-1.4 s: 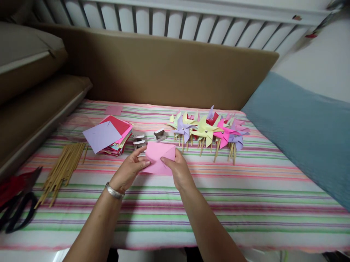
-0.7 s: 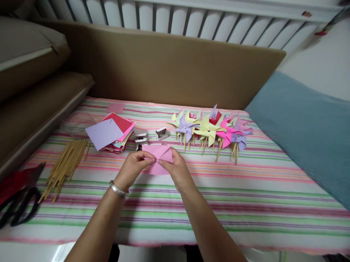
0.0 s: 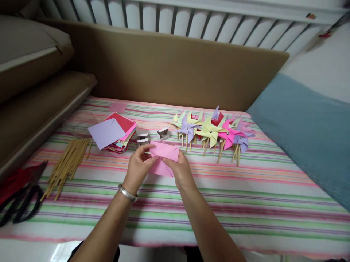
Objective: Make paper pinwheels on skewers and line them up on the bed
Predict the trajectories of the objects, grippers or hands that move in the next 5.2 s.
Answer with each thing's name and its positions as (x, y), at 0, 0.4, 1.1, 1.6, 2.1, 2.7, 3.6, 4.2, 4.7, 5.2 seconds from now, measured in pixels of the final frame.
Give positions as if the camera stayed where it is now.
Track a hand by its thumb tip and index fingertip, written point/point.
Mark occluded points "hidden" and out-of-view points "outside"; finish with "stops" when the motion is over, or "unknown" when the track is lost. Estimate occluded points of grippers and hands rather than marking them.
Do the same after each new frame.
light pink pinwheel paper: (162, 158) (163, 157) (144, 150) (152, 153) (158, 155) (148, 151) (145, 149) (157, 153) stops
left hand: (159, 157)/(155, 147) (161, 156)/(162, 156) (142, 149)/(143, 147) (152, 154)/(152, 154) (159, 157)/(157, 159) (149, 151)/(148, 149) (146, 149)/(145, 147) (158, 155)/(157, 155) (160, 157)/(160, 156) (161, 159)/(159, 159)
right hand: (163, 157)/(168, 145) (163, 156)/(168, 146) (159, 162)/(155, 153) (157, 162)/(154, 160) (157, 159)/(159, 160) (164, 159)/(161, 153) (161, 164)/(154, 159) (159, 161)/(158, 162) (160, 160)/(160, 162) (162, 160)/(161, 162)

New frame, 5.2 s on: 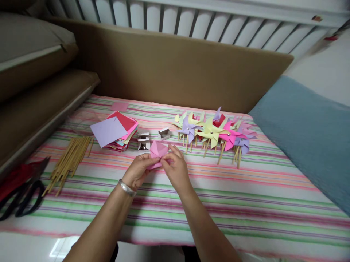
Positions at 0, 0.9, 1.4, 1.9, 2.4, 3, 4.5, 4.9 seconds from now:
light pink pinwheel paper: (158, 154) (164, 171) (164, 156) (149, 151) (148, 151) (157, 157) (162, 168) (164, 165)
left hand: (161, 158)/(160, 158) (164, 171)/(161, 163) (165, 158)/(165, 156) (150, 151)/(149, 149) (149, 150)/(149, 149) (160, 158)/(158, 158) unknown
right hand: (163, 160)/(161, 161) (165, 169)/(162, 148) (165, 155)/(175, 142) (166, 155)/(167, 146) (157, 163)/(153, 163) (162, 158)/(160, 159) (165, 169)/(159, 150) (166, 165)/(164, 147)

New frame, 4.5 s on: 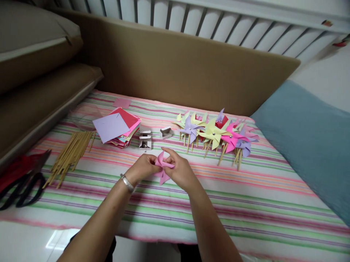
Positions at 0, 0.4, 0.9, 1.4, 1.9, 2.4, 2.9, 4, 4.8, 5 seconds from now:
light pink pinwheel paper: (163, 167) (166, 164) (162, 156) (145, 149) (153, 153) (156, 155) (158, 155) (149, 147) (158, 151) (158, 152)
right hand: (166, 168)/(161, 148) (167, 163)/(166, 146) (164, 155)/(172, 144) (163, 162)/(156, 157) (161, 160)/(158, 160) (164, 157)/(162, 158) (165, 156)/(163, 156) (172, 166)/(168, 168) (169, 157)/(165, 158) (166, 157)/(163, 159)

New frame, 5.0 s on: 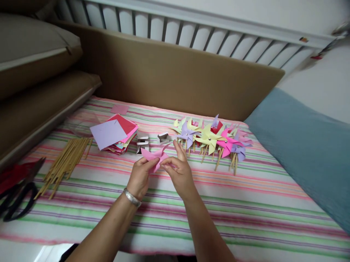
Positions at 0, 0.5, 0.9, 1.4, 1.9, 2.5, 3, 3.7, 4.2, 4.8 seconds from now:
light pink pinwheel paper: (156, 158) (156, 158) (157, 160) (159, 159) (156, 159) (160, 162) (160, 163) (157, 159) (129, 182) (25, 148)
wooden skewer: (89, 149) (89, 149) (89, 149) (89, 149) (89, 149) (89, 149) (89, 149) (89, 149) (110, 165) (136, 184)
left hand: (160, 158)/(159, 158) (162, 160)/(162, 159) (163, 160)/(164, 158) (164, 162)/(161, 160) (163, 161)/(160, 160) (164, 162)/(163, 162) (165, 163)/(164, 163) (158, 158)/(158, 156) (127, 182)/(132, 176) (32, 150)/(30, 144)
right hand: (164, 164)/(161, 165) (164, 163)/(162, 164) (164, 164)/(162, 163) (162, 164)/(163, 163) (161, 162)/(162, 161) (163, 163)/(164, 163) (163, 163)/(165, 163) (171, 159)/(174, 152) (122, 158)/(123, 163) (127, 189)/(129, 198)

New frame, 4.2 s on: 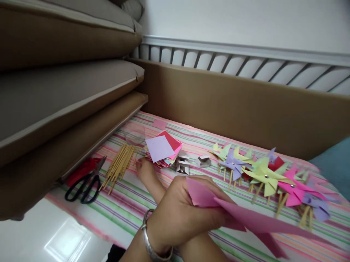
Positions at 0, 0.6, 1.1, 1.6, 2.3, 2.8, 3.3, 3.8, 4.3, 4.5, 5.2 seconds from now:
light pink pinwheel paper: (238, 213) (156, 157) (173, 155) (206, 195) (219, 199) (217, 200) (218, 199) (217, 197) (217, 196) (215, 193) (196, 173)
wooden skewer: (153, 175) (175, 203) (171, 217) (210, 189) (210, 189) (210, 188) (212, 189) (210, 188) (209, 186) (208, 185) (205, 188)
left hand: (236, 213)/(240, 208) (161, 162)/(157, 157) (183, 162)/(177, 155) (216, 198)/(215, 196) (224, 195)/(222, 194) (220, 193)/(221, 193) (220, 192)/(223, 193) (221, 192)/(221, 193) (216, 190)/(216, 191) (214, 189)/(212, 188) (200, 173)/(195, 169)
right hand: (177, 175)/(174, 179) (172, 207)/(175, 218) (177, 212)/(176, 216) (220, 191)/(212, 187) (225, 193)/(220, 192) (224, 192)/(219, 190) (225, 192)/(221, 191) (224, 196)/(222, 192) (227, 197)/(224, 194) (225, 196)/(221, 192) (213, 195)/(212, 195)

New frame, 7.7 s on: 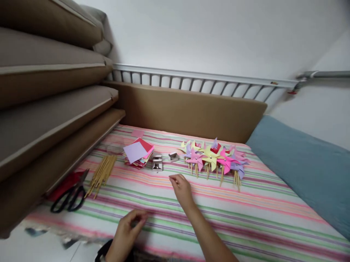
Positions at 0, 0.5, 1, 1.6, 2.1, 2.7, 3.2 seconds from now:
lavender paper square: (135, 151) (132, 151) (139, 179) (162, 243) outside (185, 255) outside
left hand: (147, 218)/(148, 215) (133, 241)/(138, 241) (118, 218)/(142, 215) (158, 247)/(162, 215) outside/(176, 229) outside/(185, 257) outside/(176, 253)
right hand: (173, 178)/(170, 178) (138, 161)/(134, 156) (153, 181)/(144, 180) outside outside outside outside

